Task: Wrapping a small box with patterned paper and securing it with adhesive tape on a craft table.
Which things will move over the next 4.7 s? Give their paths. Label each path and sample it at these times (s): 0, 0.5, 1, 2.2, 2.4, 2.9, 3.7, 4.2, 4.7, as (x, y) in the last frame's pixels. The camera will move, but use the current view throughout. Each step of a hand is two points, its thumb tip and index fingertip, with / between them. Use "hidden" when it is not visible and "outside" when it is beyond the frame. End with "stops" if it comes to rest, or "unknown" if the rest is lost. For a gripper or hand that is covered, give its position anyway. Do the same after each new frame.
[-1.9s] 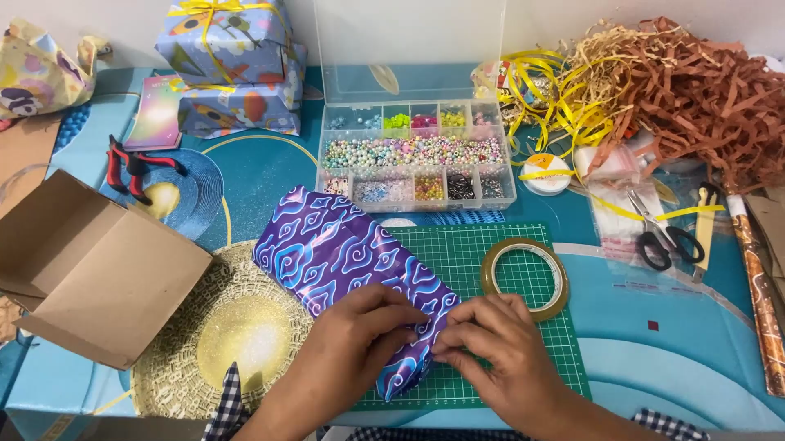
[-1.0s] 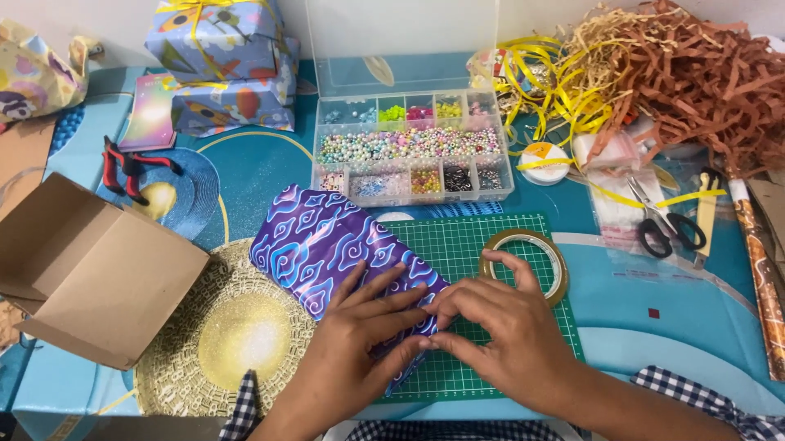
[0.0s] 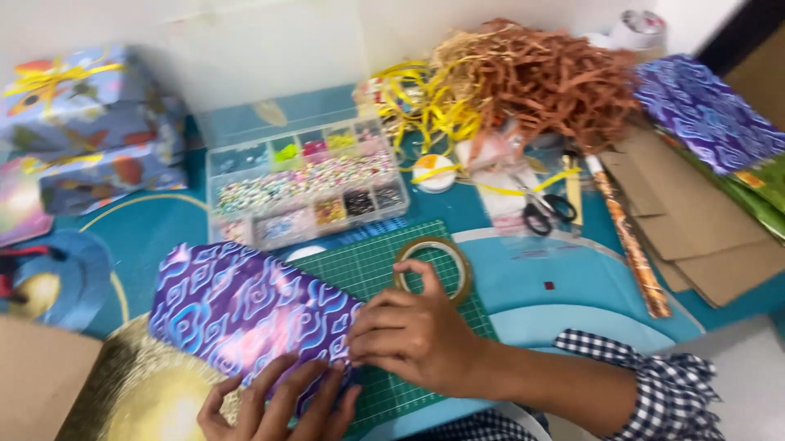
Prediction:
roll of clear adhesive tape: (433, 272) (433, 272) (433, 272) (370, 279) (371, 285) (367, 294) (380, 308) (369, 317) (363, 325)
black-handled scissors: (541, 205) (533, 202) (571, 189) (426, 293) (416, 300) (411, 307) (431, 329) (434, 331) (413, 303)
left hand: (351, 374)/(340, 369) (337, 373)/(337, 362) (345, 373)/(341, 368) (345, 363)/(316, 273) (346, 363)/(329, 293) (347, 366)/(351, 322) (352, 364)/(357, 316) (350, 363)/(358, 327) (352, 366)/(357, 326)
right hand: (350, 355)/(349, 355) (534, 217)/(559, 203) (567, 211)/(581, 195) (388, 318)/(421, 263) (381, 328)/(414, 272) (378, 336)/(412, 279) (402, 350)/(434, 299) (439, 361)/(447, 294) (468, 301)/(466, 267)

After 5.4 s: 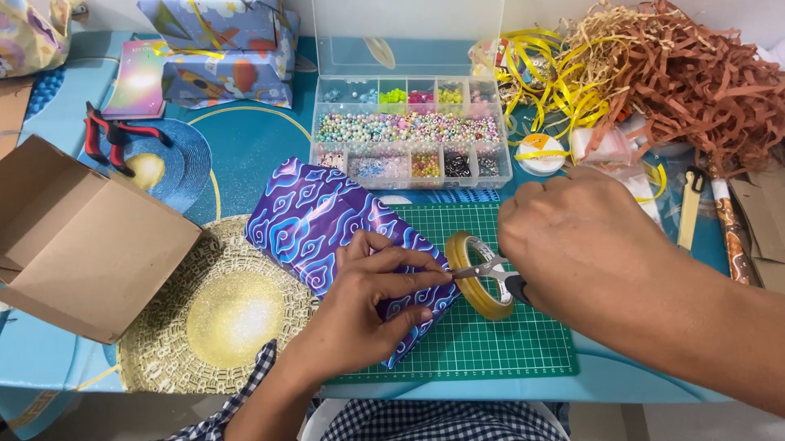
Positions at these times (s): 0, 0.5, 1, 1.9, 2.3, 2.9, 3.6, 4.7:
roll of clear adhesive tape: (480, 276) (480, 275) (529, 260) (618, 240) (619, 248) stops
black-handled scissors: (494, 271) (530, 260) (554, 300) (581, 274) (574, 277) stops
left hand: (436, 315)/(452, 279) (434, 313)/(452, 272) (436, 312)/(451, 267) (437, 314)/(447, 262) (438, 310)/(451, 262) (436, 310)/(448, 261) (435, 308)/(427, 300) (407, 314)/(399, 297)
right hand: (551, 256)/(543, 251) (552, 302)/(580, 229) (542, 316)/(567, 274) (618, 307)/(600, 252) (565, 279)/(584, 241) (452, 262)/(447, 249) (488, 267)/(489, 260) (425, 308)/(430, 310)

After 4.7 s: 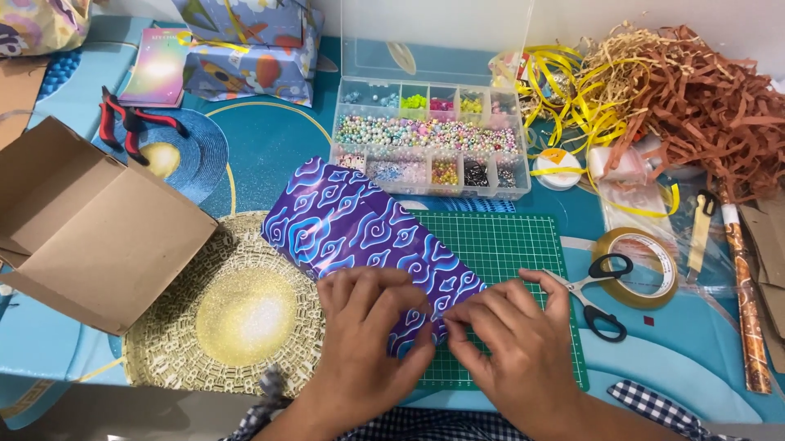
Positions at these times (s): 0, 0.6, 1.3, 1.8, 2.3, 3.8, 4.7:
left hand: (429, 323)/(424, 305) (437, 360)/(440, 352) (442, 360)/(440, 349) (444, 346)/(457, 326) (442, 328)/(437, 329) (435, 330)/(432, 330) (433, 334)/(430, 328)
right hand: (446, 317)/(452, 320) (454, 324)/(450, 316) (465, 320)/(463, 312) (473, 299)/(477, 299) (470, 307)/(466, 303) (454, 320)/(458, 314) (441, 319)/(445, 309)

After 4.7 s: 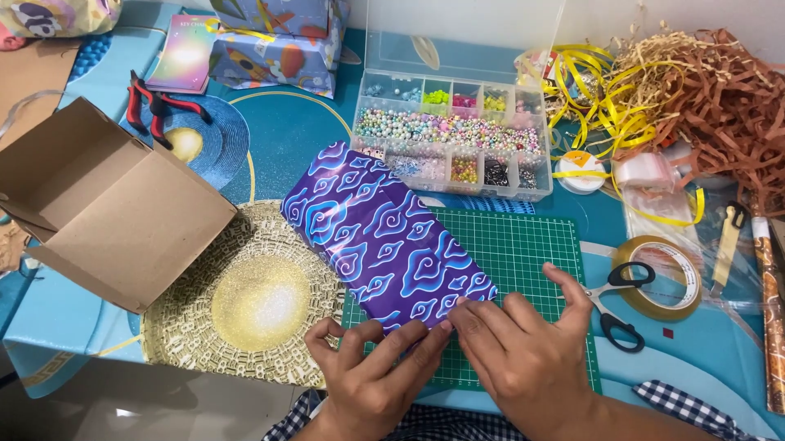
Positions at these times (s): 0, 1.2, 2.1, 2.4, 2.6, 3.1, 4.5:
box in purple patterned wrapping paper: (385, 241) (381, 244) (429, 286) (461, 274) (471, 258) (462, 319) (494, 257)
left hand: (446, 332)/(443, 326) (439, 327)/(427, 310) (414, 334)/(353, 237) (445, 351)/(378, 222) (425, 322)/(402, 230) (382, 242)/(435, 221) (457, 301)/(452, 233)
right hand: (455, 318)/(459, 307) (454, 338)/(436, 305) (496, 283)/(487, 230) (519, 294)/(533, 218) (525, 319)/(557, 264) outside/(587, 344) (533, 312)/(548, 244)

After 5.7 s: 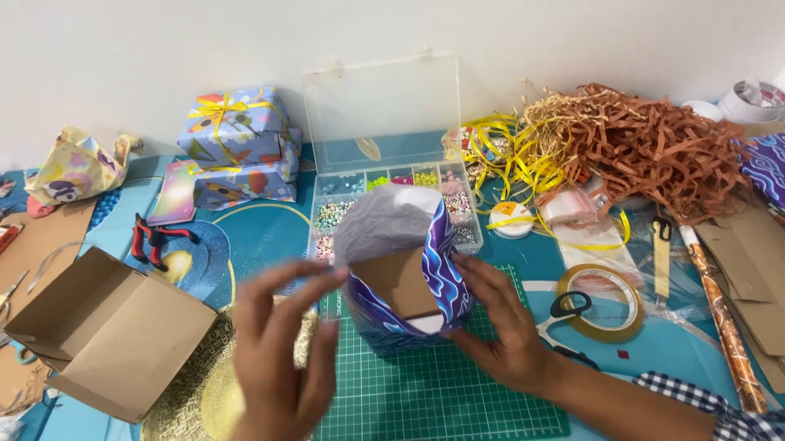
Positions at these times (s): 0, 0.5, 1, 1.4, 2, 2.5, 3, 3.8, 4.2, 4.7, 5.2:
box in purple patterned wrapping paper: (402, 276) (418, 309) (380, 310) (380, 311) (375, 288) (382, 282) (378, 306) (359, 295) (389, 285) (397, 281) (402, 280)
left hand: (326, 313)/(336, 273) (452, 253)/(417, 270) (460, 250)/(439, 247) (411, 248)/(452, 253) (273, 321)/(269, 291) (362, 348)/(340, 292) (350, 373)/(354, 319) (372, 349)/(368, 305) (384, 347)/(369, 291) (388, 346)/(381, 290) (360, 254)/(360, 225)
right hand: (446, 331)/(465, 271) (454, 321)/(462, 271) (446, 336)/(467, 293) (422, 324)/(432, 217) (425, 328)/(444, 262) (435, 312)/(438, 261) (435, 351)/(431, 287) (365, 289)/(395, 290) (433, 270)/(445, 255) (430, 322)/(407, 283) (436, 314)/(414, 277)

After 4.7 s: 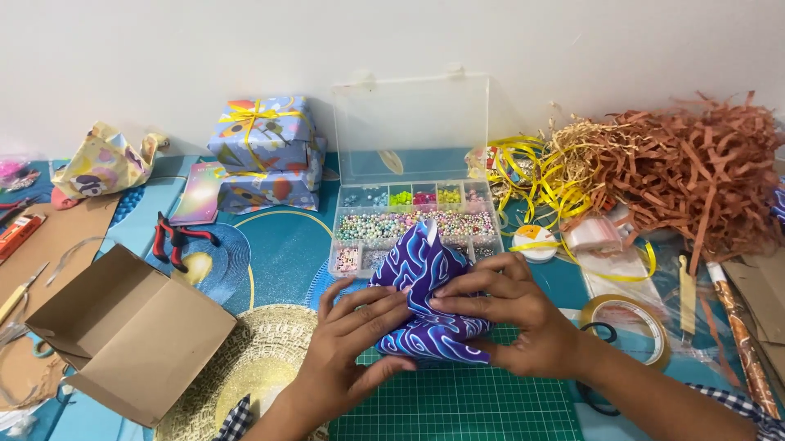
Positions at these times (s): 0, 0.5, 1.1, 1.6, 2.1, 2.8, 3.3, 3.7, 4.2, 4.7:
box in purple patterned wrapping paper: (428, 300) (433, 300) (437, 302) (439, 290) (440, 274) stops
left hand: (416, 366)/(411, 308) (396, 272)/(397, 243) (431, 237)/(459, 224) (442, 214)/(444, 159) (434, 342)/(416, 274) (422, 294)/(427, 270) (424, 297)/(428, 270) (436, 301)/(426, 264) (434, 295)/(423, 263) (439, 296)/(430, 272)
right hand: (460, 345)/(439, 304) (467, 337)/(445, 298) (471, 318)/(456, 289) (465, 316)/(456, 286) (486, 317)/(451, 275) (461, 300)/(456, 271) (456, 307)/(456, 289) (456, 310)/(463, 295) (471, 307)/(463, 274) (465, 298)/(459, 292)

